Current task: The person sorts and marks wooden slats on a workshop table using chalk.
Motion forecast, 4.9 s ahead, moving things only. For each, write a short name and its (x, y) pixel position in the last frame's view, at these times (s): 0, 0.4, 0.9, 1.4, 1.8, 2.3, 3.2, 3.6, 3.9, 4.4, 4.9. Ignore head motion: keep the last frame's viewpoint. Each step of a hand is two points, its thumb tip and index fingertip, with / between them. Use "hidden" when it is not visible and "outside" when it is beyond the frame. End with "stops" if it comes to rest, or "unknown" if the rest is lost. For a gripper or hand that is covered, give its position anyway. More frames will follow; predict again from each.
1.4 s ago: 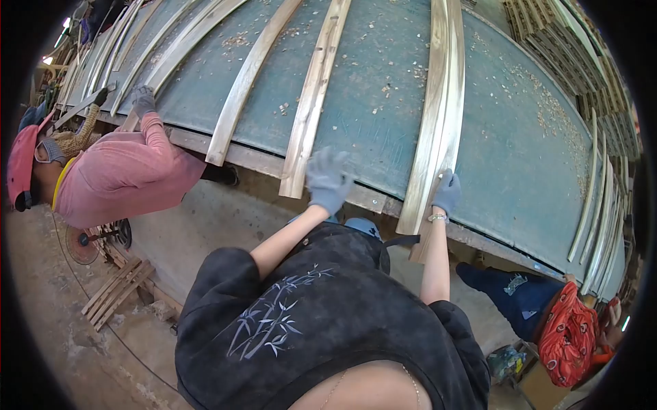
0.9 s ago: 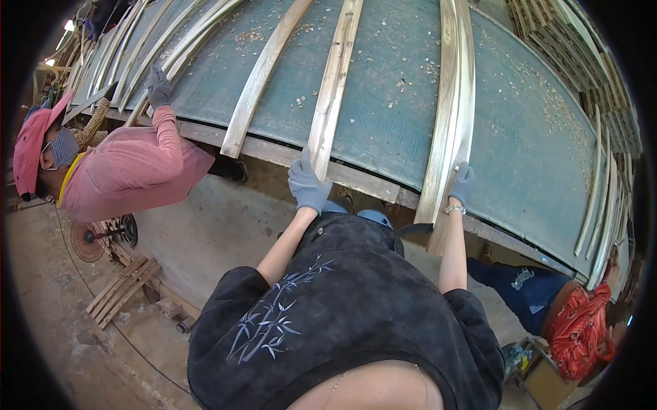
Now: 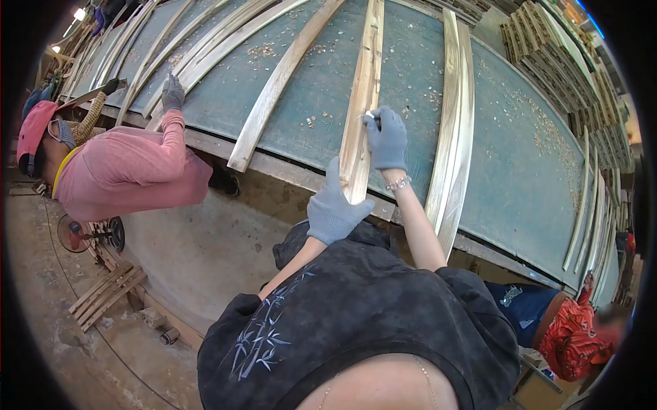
knotty wooden slat: (366, 77) (366, 70) (383, 74) (384, 77) (395, 82) (377, 82) (374, 73) (374, 78) (373, 82) (372, 76) (372, 76)
white chalk piece: (370, 115) (395, 132) (393, 144) (389, 155) (398, 178) (382, 189) (385, 190) (387, 189) stops
left hand: (368, 203)/(335, 161) (366, 192)/(334, 149) (384, 198)/(377, 165) (368, 180)/(363, 155) (371, 154)/(369, 145) (377, 141)/(353, 120) (366, 131)/(373, 129) (368, 131)/(372, 128) (367, 131)/(370, 129) stops
right hand: (366, 117)/(374, 117) (398, 133)/(395, 141) (400, 144)/(389, 145) (389, 156)/(387, 161) (399, 179)/(406, 181) (380, 188)/(387, 191) (383, 193)/(390, 195) (384, 191)/(391, 193) (385, 190)/(391, 192) (387, 188)/(393, 190) (387, 185)/(393, 187)

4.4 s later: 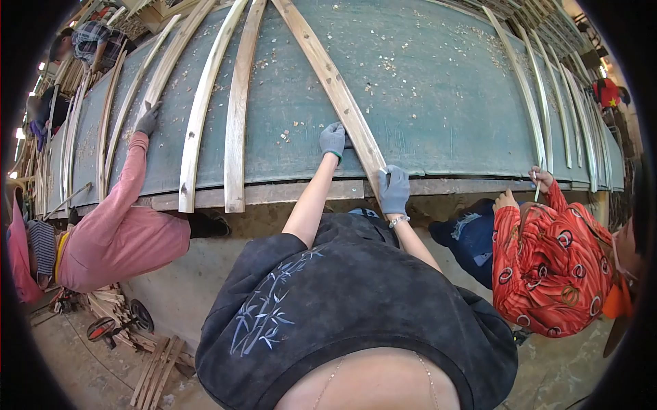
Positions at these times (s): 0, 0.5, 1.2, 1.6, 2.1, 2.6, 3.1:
knotty wooden slat: (325, 71) (325, 71) (308, 63) stops
white chalk piece: (384, 170) (382, 168) (339, 172) (326, 175) (308, 160) (292, 129) (270, 129)
left hand: (341, 124)/(344, 122) (341, 124)/(345, 125) (248, 163)/(227, 150) (263, 154)/(255, 149) (230, 153)/(258, 155) (244, 162)/(256, 163) (261, 163)/(266, 161)
right hand: (382, 172)/(389, 171) (381, 169)/(387, 168) (340, 173)/(345, 171) (327, 177)/(332, 178) (307, 162)/(313, 161) (294, 129)/(296, 131) (274, 119)/(275, 126)

